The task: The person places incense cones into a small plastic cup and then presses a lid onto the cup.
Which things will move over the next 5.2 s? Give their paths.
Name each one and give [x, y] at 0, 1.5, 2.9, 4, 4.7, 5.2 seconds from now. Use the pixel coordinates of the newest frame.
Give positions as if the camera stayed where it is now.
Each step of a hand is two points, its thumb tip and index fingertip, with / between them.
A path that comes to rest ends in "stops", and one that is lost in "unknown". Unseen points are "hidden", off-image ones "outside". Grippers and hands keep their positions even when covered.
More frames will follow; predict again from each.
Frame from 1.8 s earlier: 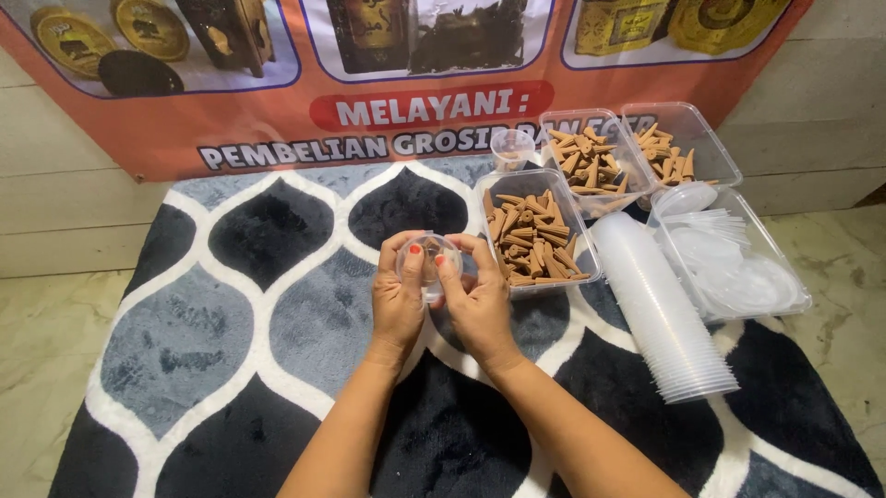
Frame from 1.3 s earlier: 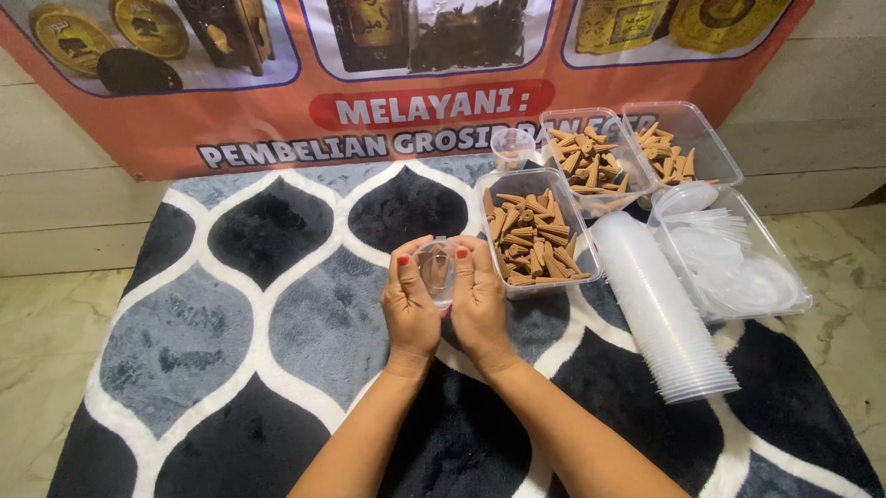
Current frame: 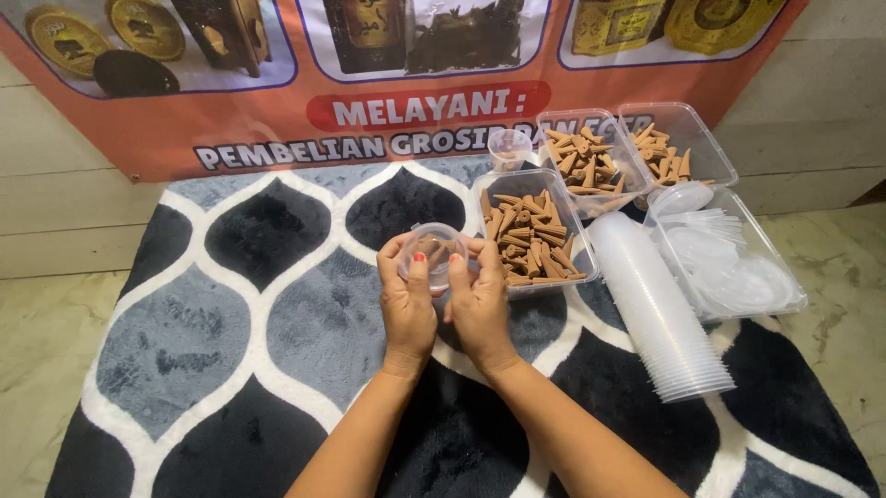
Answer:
small lidded plastic cup of incense cones: [432, 257] [434, 253] [442, 253] [436, 256] [441, 253] [414, 188]
left hand: [419, 257]/[412, 238] [426, 262]/[419, 231] [445, 270]/[415, 240] [420, 262]/[417, 243] [447, 292]/[412, 227] [435, 209]/[401, 185]
right hand: [459, 257]/[454, 245] [443, 257]/[459, 254] [457, 249]/[463, 241] [456, 250]/[461, 245] [461, 241]/[455, 245] [426, 278]/[420, 265]

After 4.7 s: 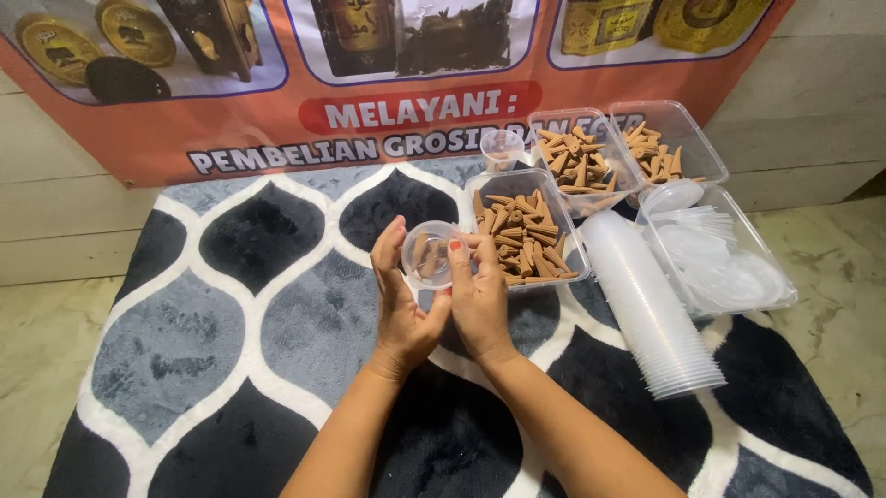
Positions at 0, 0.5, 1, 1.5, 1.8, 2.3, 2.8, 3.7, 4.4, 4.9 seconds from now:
small lidded plastic cup of incense cones: [433, 255] [406, 190] [456, 150] [457, 154] stops
small clear plastic cup: hidden hidden hidden hidden hidden hidden [704, 400] [414, 237] [453, 265] [463, 271]
left hand: [440, 294]/[403, 230] [428, 211]/[393, 188] [471, 163]/[450, 153] [467, 171]/[455, 150] [435, 171]/[436, 138] [668, 375]/[671, 398] [672, 381]/[663, 418] [400, 242]/[394, 250] [475, 300]/[448, 246] [477, 303]/[454, 249]
right hand: [453, 242]/[447, 246] [420, 280]/[414, 266] [429, 298]/[430, 300] [429, 298]/[428, 301] [425, 300]/[427, 303] [418, 290]/[410, 292] [418, 293]/[409, 293] [453, 342]/[434, 355] [527, 236]/[507, 240] [522, 236]/[500, 235]

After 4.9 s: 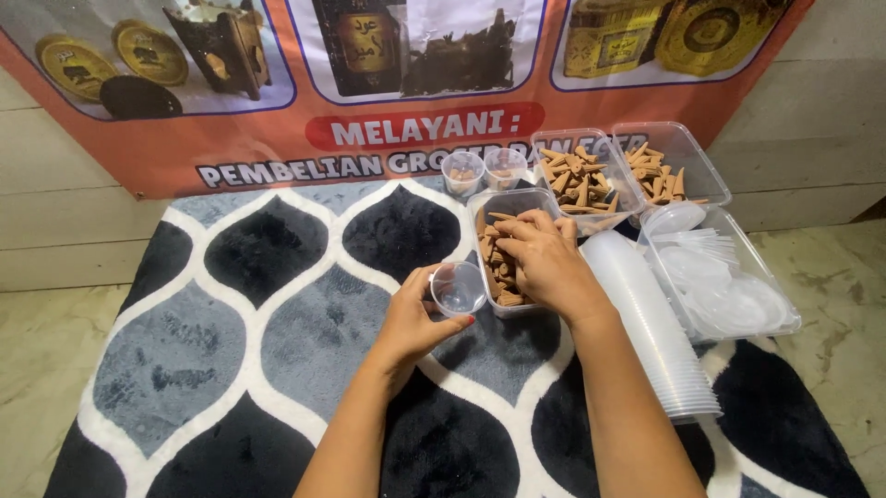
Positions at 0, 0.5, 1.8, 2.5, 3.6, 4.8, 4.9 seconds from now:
right hand: [518, 255]/[496, 254] [518, 238]/[497, 231] [531, 325]/[530, 305] [519, 259]/[519, 267] [496, 250]/[498, 243] [452, 286]/[449, 295] [451, 289]/[449, 296]

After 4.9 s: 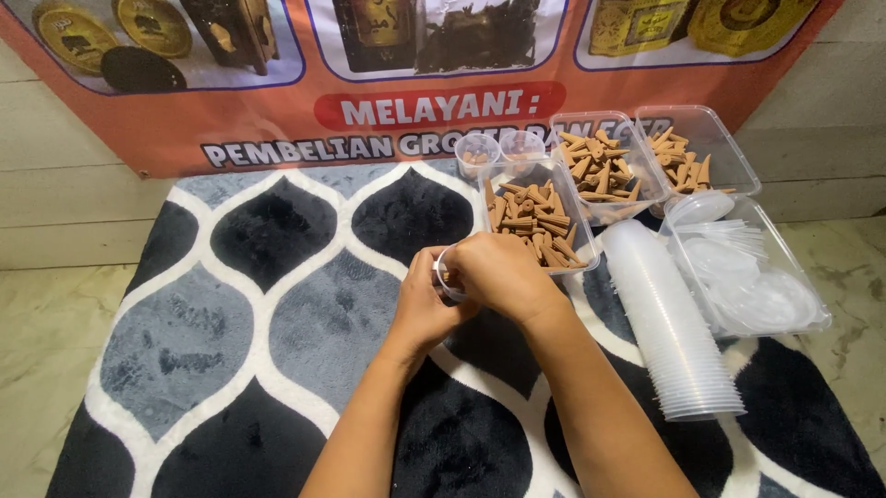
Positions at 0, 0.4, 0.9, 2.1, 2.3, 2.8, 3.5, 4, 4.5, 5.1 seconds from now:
right hand: [464, 279]/[462, 286] [503, 250]/[498, 250] [550, 260]/[557, 259] [466, 269]/[461, 269] [461, 267]/[461, 271] [529, 242]/[530, 245] [553, 244]/[560, 248] [464, 274]/[464, 274] [460, 276]/[467, 279] [554, 245]/[538, 247]

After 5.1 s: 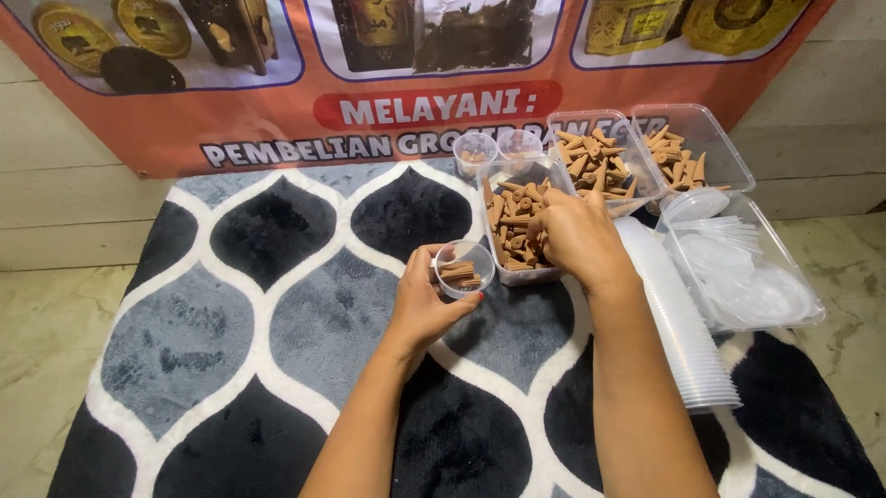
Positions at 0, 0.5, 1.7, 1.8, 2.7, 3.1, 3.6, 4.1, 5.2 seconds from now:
small clear plastic cup: [462, 270] [462, 270] [461, 269] [457, 270] [463, 271] [463, 271] [461, 269] [459, 268] [434, 252]
clear round plastic lid: hidden hidden hidden hidden hidden hidden hidden [695, 218] [439, 239]
brown incense cone: hidden hidden [472, 247] [452, 264] hidden hidden hidden hidden hidden
left hand: [477, 298]/[449, 254] [477, 298]/[449, 254] [478, 297]/[448, 258] [482, 298]/[449, 258] [475, 300]/[456, 258] [475, 300]/[456, 259] [472, 296]/[453, 257] [475, 297]/[452, 254] [455, 273]/[414, 230]
right hand: [551, 243]/[536, 245] [541, 244]/[530, 248] [488, 258]/[497, 251] [476, 277]/[482, 273] [668, 220]/[655, 211] [698, 267]/[700, 252] [702, 274]/[701, 261] [702, 208]/[705, 207] [459, 266]/[454, 267]

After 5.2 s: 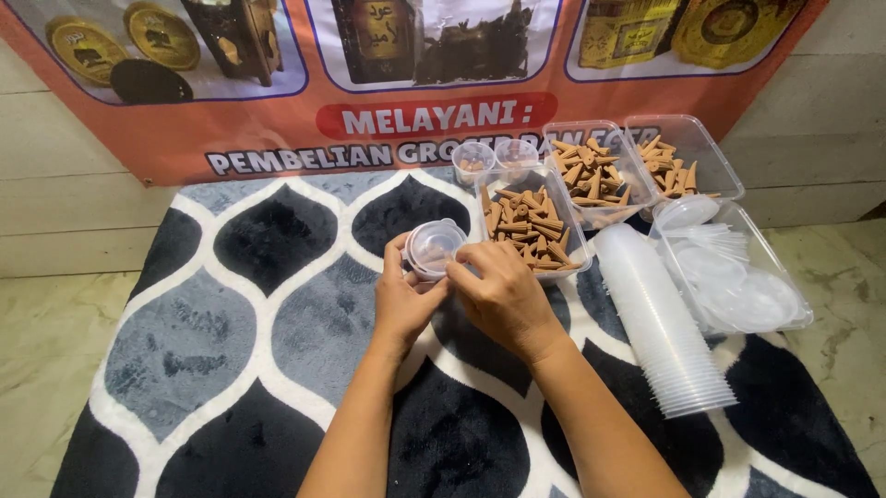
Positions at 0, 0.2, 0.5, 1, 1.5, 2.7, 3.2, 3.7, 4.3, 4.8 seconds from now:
clear round plastic lid: [439, 245] [437, 243] [426, 250] [421, 247] [427, 249] [424, 262] [427, 263] [435, 251] [429, 258] [439, 256]
left hand: [454, 278]/[414, 236] [437, 284]/[420, 234] [415, 250]/[405, 241] [407, 245]/[398, 235] [412, 251]/[404, 240] [423, 248]/[409, 244] [428, 247]/[416, 243] [435, 258]/[409, 243] [423, 257]/[421, 236] [427, 263]/[408, 249]
right hand: [458, 270]/[453, 271] [459, 269]/[449, 266] [447, 275]/[436, 272] [439, 267]/[454, 238] [449, 265]/[460, 239] [440, 262]/[439, 243] [443, 260]/[443, 246] [451, 252]/[455, 246] [432, 271]/[441, 239] [452, 253]/[463, 248]

